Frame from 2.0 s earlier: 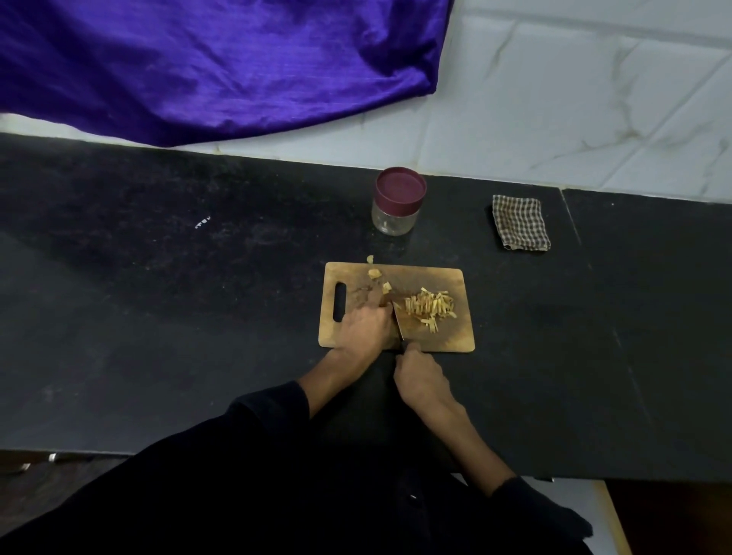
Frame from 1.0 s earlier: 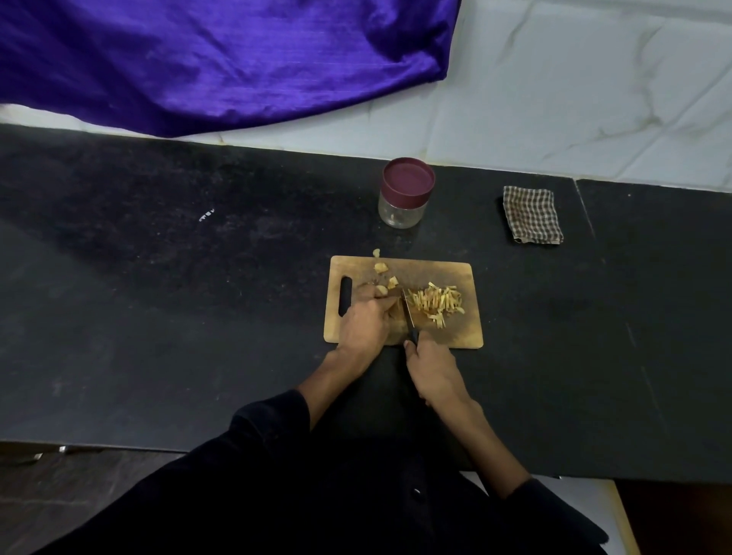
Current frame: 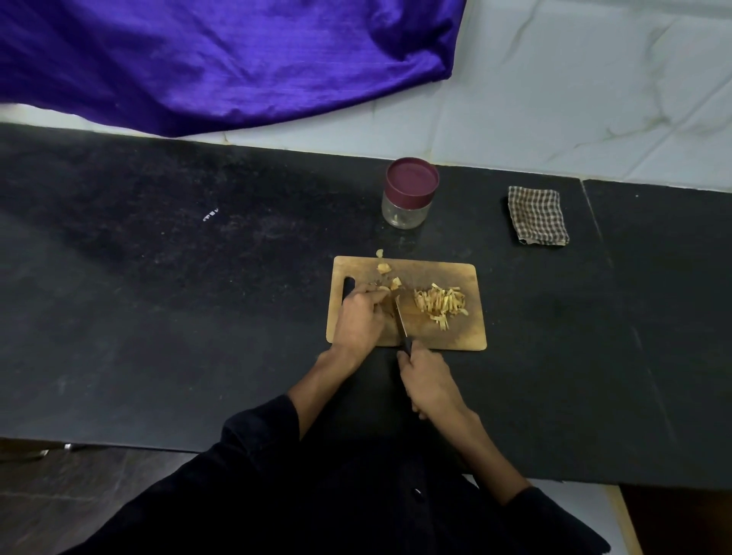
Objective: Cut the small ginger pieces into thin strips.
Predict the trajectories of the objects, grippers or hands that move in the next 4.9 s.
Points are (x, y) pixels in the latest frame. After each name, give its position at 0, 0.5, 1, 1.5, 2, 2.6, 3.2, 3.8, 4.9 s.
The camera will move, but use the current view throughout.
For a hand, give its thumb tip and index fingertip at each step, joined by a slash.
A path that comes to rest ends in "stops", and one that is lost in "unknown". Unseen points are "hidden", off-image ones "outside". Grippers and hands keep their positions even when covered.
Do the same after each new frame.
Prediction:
black-handled knife: (406, 338) (426, 332) (428, 316) (427, 304) (428, 304) (431, 306) stops
left hand: (369, 305)/(387, 294) (371, 314)/(387, 303) (380, 275)/(386, 271) (378, 252)/(381, 245) (374, 241)/(378, 236) (378, 262)/(385, 261) (380, 264)/(386, 261) (384, 263)/(383, 260) (388, 272)/(387, 265)
right hand: (398, 351)/(404, 357) (422, 343)/(424, 355) (422, 332)/(424, 339) (419, 318)/(420, 320) (420, 320)/(422, 320) (424, 321)/(424, 325) (426, 323)/(427, 327) stops

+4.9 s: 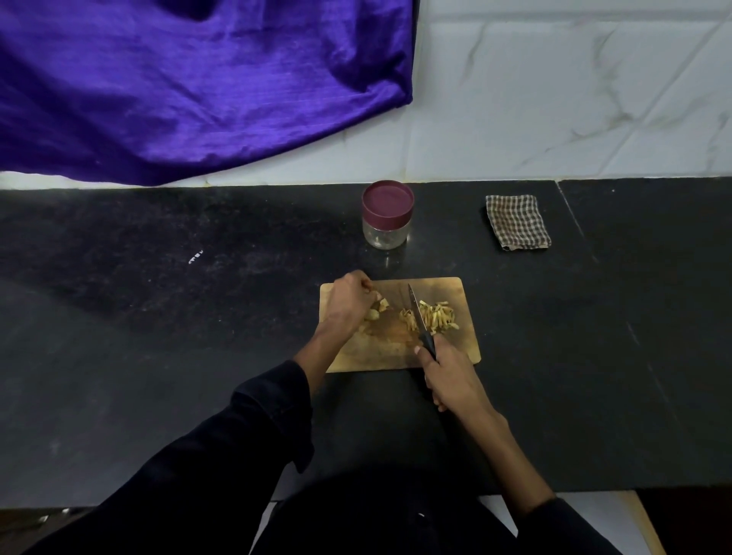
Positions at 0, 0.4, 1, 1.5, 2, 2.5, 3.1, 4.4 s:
black-handled knife: (422, 328) (423, 330) (426, 332) (427, 339) (408, 344) (403, 345) stops
small ginger slice: (375, 294) (375, 294) (389, 322) stops
left hand: (375, 295)/(373, 289) (374, 293)/(374, 285) (387, 324)/(393, 317) (381, 309)/(385, 302) (386, 325)/(386, 318) (383, 325)/(386, 320) (387, 327)/(386, 322) (382, 328)/(383, 308)
right hand: (418, 346)/(421, 352) (418, 347)/(421, 351) (421, 349)/(423, 353) (421, 352)/(422, 359) (404, 353)/(407, 361) (397, 355)/(401, 363) (401, 358)/(405, 373) (398, 361)/(402, 375)

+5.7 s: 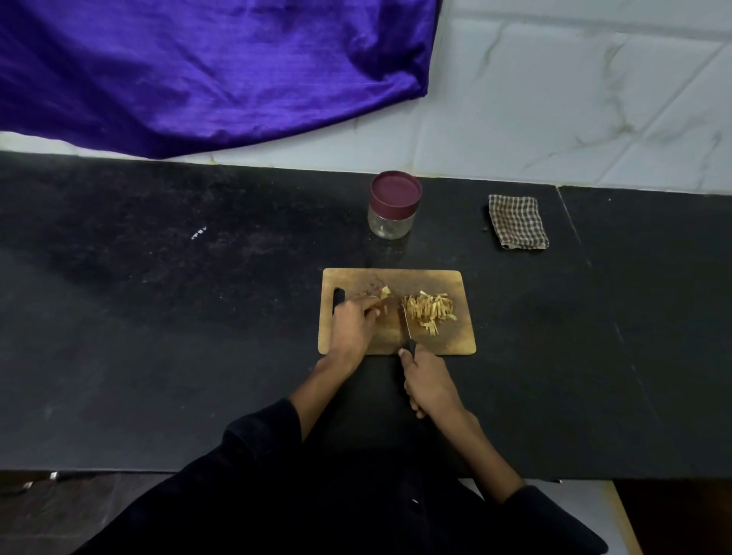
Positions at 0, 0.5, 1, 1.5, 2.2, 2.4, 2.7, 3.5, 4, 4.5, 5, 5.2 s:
angular ginger piece: (385, 292) (385, 292) (385, 292) (384, 291) (385, 292) (385, 289) (387, 290) (382, 313) stops
left hand: (374, 312)/(380, 300) (366, 313)/(371, 301) (351, 292)/(357, 282) (380, 291)/(380, 291) (381, 292)/(382, 289) (382, 289)/(381, 289) (384, 287)/(385, 288) (380, 309)/(382, 305) (372, 305)/(373, 301) (374, 306)/(377, 302) (378, 314)/(380, 309) (377, 313)/(381, 311)

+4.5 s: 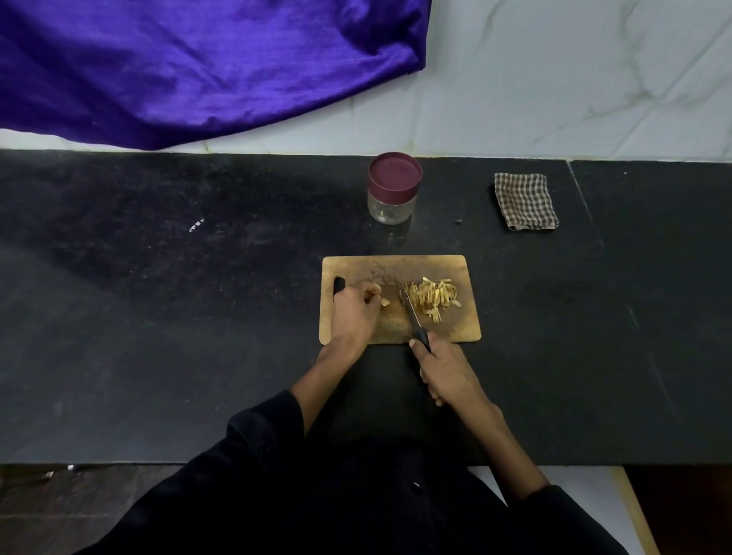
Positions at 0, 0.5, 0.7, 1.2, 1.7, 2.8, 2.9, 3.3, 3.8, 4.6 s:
black-handled knife: (419, 327) (404, 331) (402, 331) (410, 334) (399, 332) (413, 334) (413, 333) (415, 331) stops
left hand: (375, 295)/(378, 290) (379, 303)/(382, 297) (378, 302)/(383, 299) (379, 304)/(380, 299) (378, 305)/(381, 303) (367, 292)/(366, 288) (374, 291)/(368, 284) (371, 278)/(369, 278) (376, 292)/(384, 291) (378, 287)/(377, 287)
right hand: (413, 340)/(414, 350) (398, 341)/(402, 355) (396, 344)/(402, 357) (402, 345)/(408, 354) (392, 345)/(398, 354) (409, 346)/(414, 359) (408, 347)/(413, 360) (412, 344)/(416, 357) stops

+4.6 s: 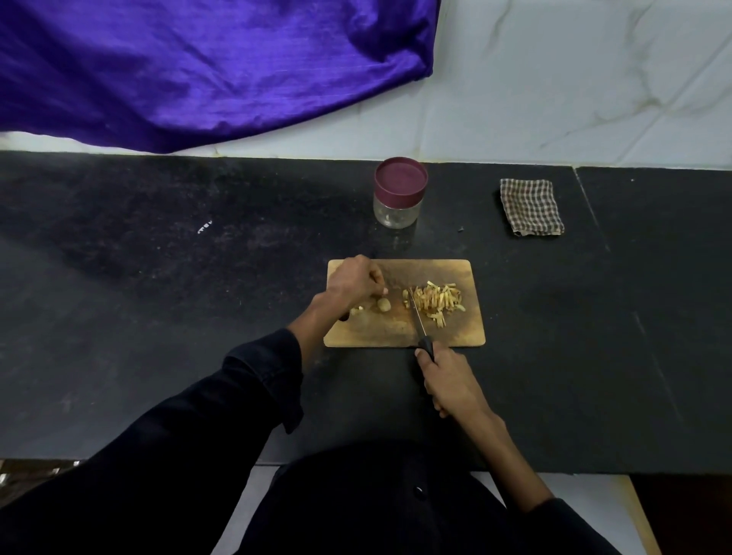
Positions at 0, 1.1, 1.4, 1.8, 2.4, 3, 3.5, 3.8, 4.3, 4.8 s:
black-handled knife: (423, 334) (402, 331) (401, 338) (400, 330) (409, 329) (398, 327) (399, 333) (411, 331) (394, 327) (392, 331)
left hand: (382, 290)/(382, 290) (382, 309)/(384, 298) (382, 310)/(384, 300) (382, 311)/(385, 307) (383, 311)/(384, 301) (376, 304)/(382, 295) (378, 307)/(383, 297) (378, 308)/(382, 298) (373, 308)/(379, 298) (373, 308)/(379, 308)
right hand: (418, 348)/(421, 360) (395, 342)/(402, 349) (399, 348)/(405, 352) (398, 342)/(405, 348) (404, 338)/(408, 349) (394, 338)/(397, 345) (395, 348)/(402, 354) (405, 343)/(410, 357) (389, 339)/(394, 348) (390, 345)/(397, 350)

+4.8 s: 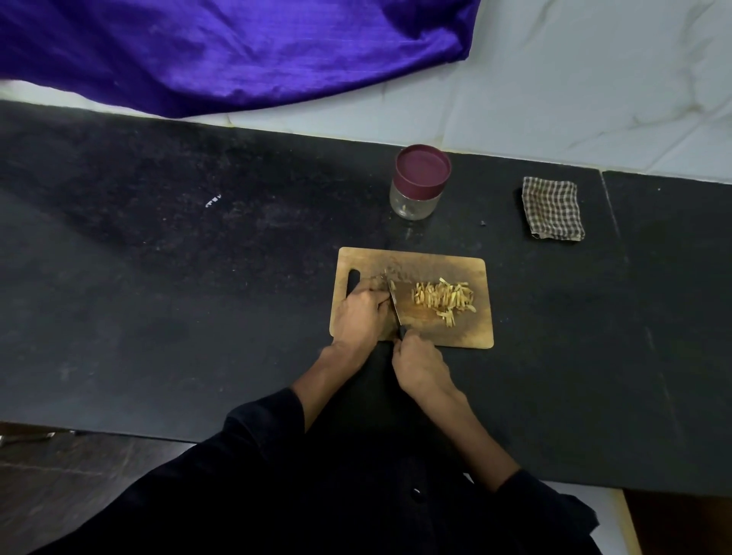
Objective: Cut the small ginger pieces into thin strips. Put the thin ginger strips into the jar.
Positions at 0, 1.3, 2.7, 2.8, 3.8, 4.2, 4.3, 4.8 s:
black-handled knife: (399, 325) (413, 323) (511, 287) (514, 288) (507, 286) stops
clear jar with maroon lid: (420, 183) (420, 183) (420, 183) (420, 183) (420, 183) (416, 180) (415, 181) (402, 230)
left hand: (382, 300)/(387, 300) (353, 294)/(360, 286) (448, 285)/(458, 260) (450, 287)/(459, 262) (393, 253)/(397, 226) (378, 235)/(375, 194) (373, 232)/(370, 190) (371, 210)/(356, 207)
right hand: (396, 339)/(402, 344) (408, 334)/(412, 344) (505, 303)/(520, 287) (504, 305)/(521, 288) (486, 269)/(512, 248) (394, 173)/(431, 135) (388, 172)/(425, 134) (405, 215)/(427, 199)

